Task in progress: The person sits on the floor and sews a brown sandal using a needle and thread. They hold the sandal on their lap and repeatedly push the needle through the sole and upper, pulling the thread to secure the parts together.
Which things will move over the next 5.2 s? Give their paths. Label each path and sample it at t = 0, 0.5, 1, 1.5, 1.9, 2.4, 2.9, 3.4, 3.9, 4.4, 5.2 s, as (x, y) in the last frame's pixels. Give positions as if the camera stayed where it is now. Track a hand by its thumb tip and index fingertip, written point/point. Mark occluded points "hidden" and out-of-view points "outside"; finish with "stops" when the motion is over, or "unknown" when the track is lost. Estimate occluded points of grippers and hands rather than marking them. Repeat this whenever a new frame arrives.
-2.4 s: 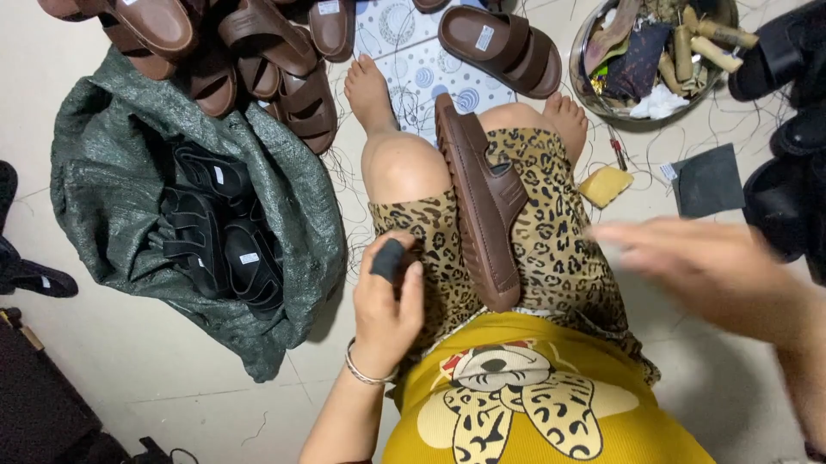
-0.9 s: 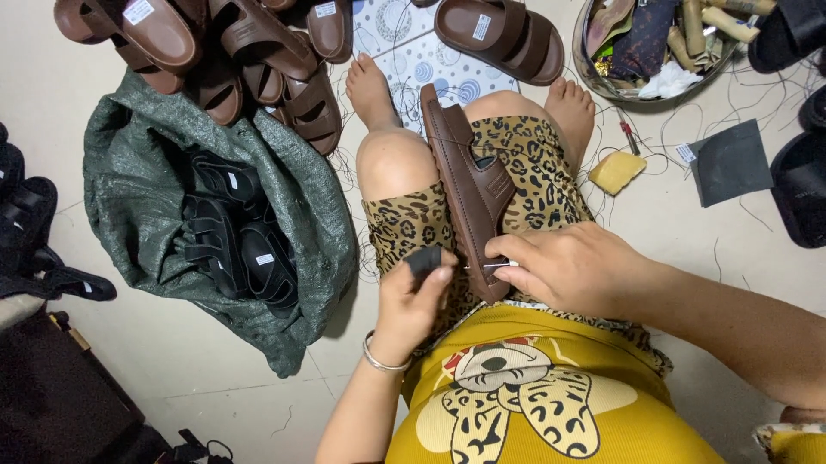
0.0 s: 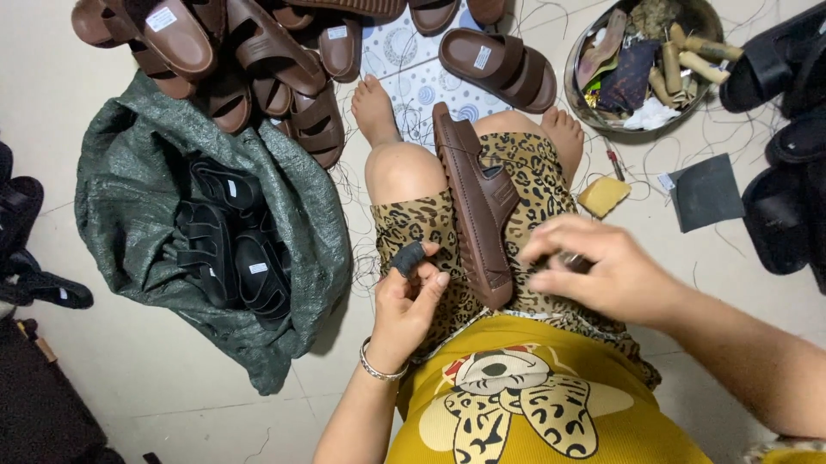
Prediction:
sewing awl needle: (568, 262) (608, 264) (652, 266) (606, 230) (590, 245) (569, 264) (547, 285) (535, 275) (527, 268) (554, 271) (606, 275)
left hand: (441, 274)/(434, 248) (435, 274)/(427, 249) (436, 273)/(434, 253) (434, 273)/(433, 256) (436, 275)/(429, 282) (355, 276)/(356, 263) (469, 305)/(444, 301) (368, 278)/(363, 263) (482, 303)/(455, 229) (487, 296)/(459, 226) (437, 273)/(435, 256)
right hand: (533, 281)/(523, 267) (541, 300)/(529, 300) (537, 272)/(543, 268) (577, 226)/(579, 233) (549, 283)/(529, 279) (779, 124)/(771, 105) (514, 287)/(502, 302) (615, 200)/(603, 163) (556, 294)/(507, 269) (486, 270)/(499, 264) (584, 289)/(557, 258)

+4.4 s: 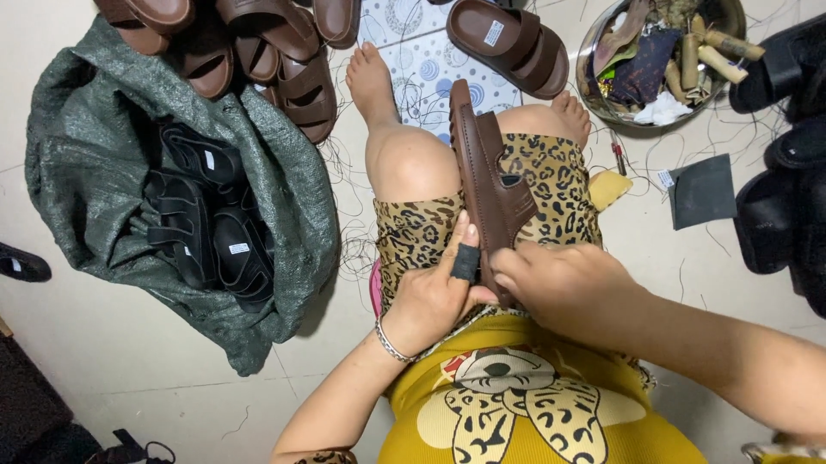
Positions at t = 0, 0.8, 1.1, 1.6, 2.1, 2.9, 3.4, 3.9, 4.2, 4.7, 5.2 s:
brown sandal: (488, 193) (494, 210) (494, 210) (494, 210) (494, 210) (494, 210) (494, 210) (494, 202) (493, 193) (490, 204) (498, 211)
sewing awl needle: (569, 279) (625, 288) (618, 304) hidden hidden (613, 209) (545, 263) (547, 267) (531, 268) (500, 270) (585, 287)
thin dark sewing thread: hidden hidden (545, 312) hidden hidden hidden hidden hidden hidden (464, 268) (508, 276)
left hand: (498, 303)/(472, 228) (447, 278)/(446, 260) (441, 280)/(443, 260) (435, 279)/(431, 251) (331, 273)/(323, 245) (474, 331)/(448, 355) (481, 303)/(454, 227) (501, 301)/(475, 224) (507, 293)/(476, 210) (467, 289)/(469, 276) (455, 270)/(450, 241)
right hand: (500, 278)/(513, 270) (601, 302)/(573, 265) (571, 324)/(593, 328) (590, 300)/(567, 281) outside (579, 219)/(583, 271) (561, 289)/(520, 260) (574, 292)/(519, 264) (523, 278)/(509, 260) (518, 283)/(500, 256) (550, 307)/(552, 309)

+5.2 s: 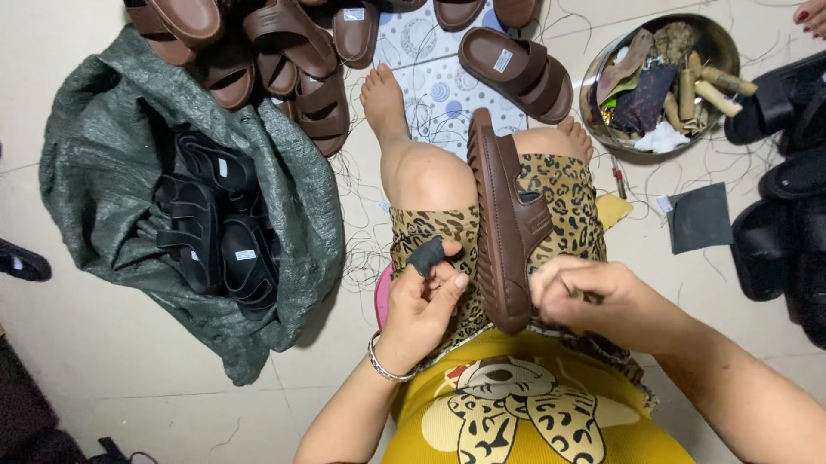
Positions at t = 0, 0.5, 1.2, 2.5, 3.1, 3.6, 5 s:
sewing awl needle: (587, 296) (588, 314) hidden (541, 268) (551, 273) (522, 268) hidden
thin dark sewing thread: (514, 284) hidden hidden hidden hidden (471, 272) hidden
left hand: (463, 276)/(458, 248) (467, 288)/(466, 267) (396, 280)/(401, 255) (494, 310)/(475, 229) (507, 303)/(474, 225) (474, 298)/(470, 279) (450, 270)/(444, 241)
right hand: (553, 315)/(555, 317) (551, 329)/(553, 341) (751, 174)/(748, 156) (559, 296)/(521, 269) (578, 293)/(538, 274) (523, 277)/(506, 240) (554, 279)/(542, 259)

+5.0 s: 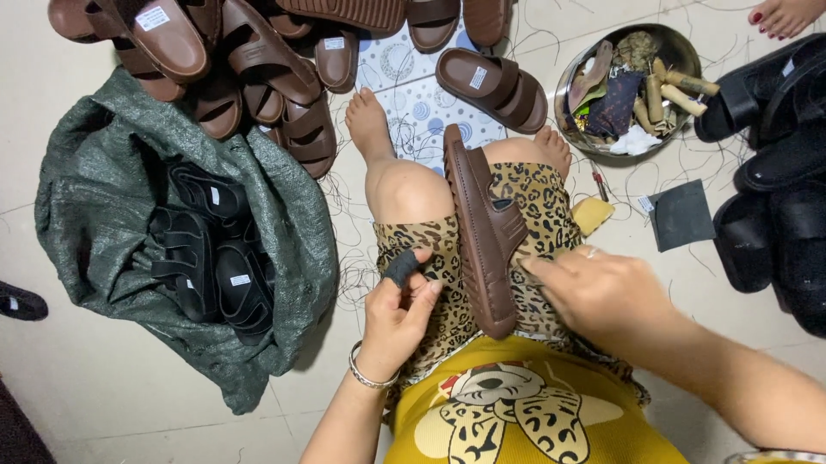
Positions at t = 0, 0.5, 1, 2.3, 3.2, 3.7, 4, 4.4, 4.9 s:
brown sandal: (484, 231) (484, 231) (484, 231) (473, 242) (489, 306) (488, 296) (494, 291) (495, 281) (491, 284)
sewing awl needle: hidden hidden hidden (647, 266) (552, 355) (530, 346) (529, 334) (521, 330) (512, 326)
left hand: (435, 283)/(428, 256) (395, 285)/(396, 262) (463, 342)/(442, 362) (503, 309)/(443, 242) (506, 386)/(463, 295) (455, 348)/(437, 284) (491, 373)/(464, 273) (496, 361)/(465, 269) (455, 349)/(468, 339)
right hand: (534, 286)/(522, 267) (630, 209)/(626, 205) (755, 154)/(749, 131) (610, 255)/(599, 239) (525, 353)/(522, 292) (547, 368)/(520, 335) (550, 367)/(514, 334) (530, 349)/(515, 325) (518, 342)/(515, 306)

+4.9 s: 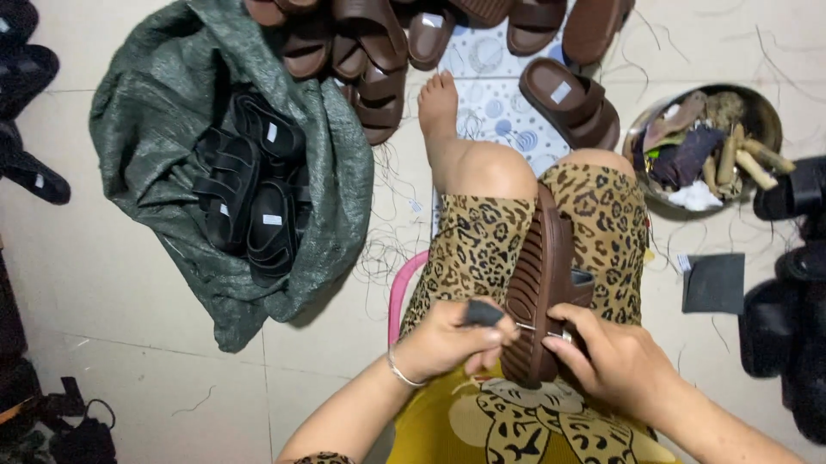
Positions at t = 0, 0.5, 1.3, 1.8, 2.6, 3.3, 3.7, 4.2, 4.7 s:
brown sandal: (543, 286) (546, 291) (546, 291) (546, 291) (546, 291) (546, 285) (553, 274) (557, 279) (565, 280)
sewing awl needle: (552, 333) (637, 350) hidden hidden (688, 314) (564, 332) (559, 328) (552, 323) (671, 360)
left hand: (500, 336)/(514, 331) (472, 292)/(477, 281) (532, 403)/(510, 401) (451, 361)/(456, 377) (370, 184)/(362, 202) (532, 359)/(526, 257) (532, 351)/(520, 253) (521, 325)/(525, 318) (474, 285)/(462, 275)
right hand: (554, 350)/(559, 315) (611, 364)/(601, 352) (537, 365)/(520, 354) (695, 309)/(695, 285) (660, 289)/(670, 279) (574, 382)/(553, 329) (544, 323)/(554, 317) (569, 346)/(558, 309) (635, 371)/(628, 385)

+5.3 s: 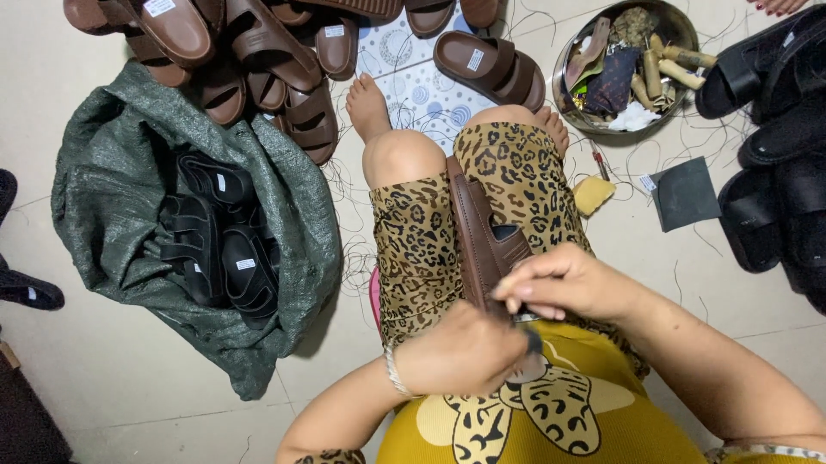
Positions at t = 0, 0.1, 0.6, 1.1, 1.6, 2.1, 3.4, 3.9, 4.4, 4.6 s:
sewing awl needle: (532, 299) (524, 301) hidden hidden hidden hidden (487, 279) (567, 261) (546, 263) hidden
thin dark sewing thread: hidden (497, 321) (504, 304) hidden hidden hidden (469, 277) (504, 276) (499, 281) (498, 306)
left hand: (532, 360)/(504, 363) (517, 378)/(501, 377) (523, 335)/(498, 345) (427, 317)/(432, 341) (345, 180)/(364, 172) (334, 227)/(319, 208) (468, 288)/(468, 265) (449, 284)/(433, 301) (525, 310)/(508, 327) (513, 343)/(492, 347)
right hand: (512, 299)/(493, 296) (495, 313)/(473, 308) (504, 295)/(485, 287) (701, 160)/(705, 141) (552, 298)/(533, 321) (600, 269)/(557, 228) (520, 295)/(504, 271) (529, 273)/(536, 291) (514, 279)/(510, 289) (506, 283)/(492, 295)

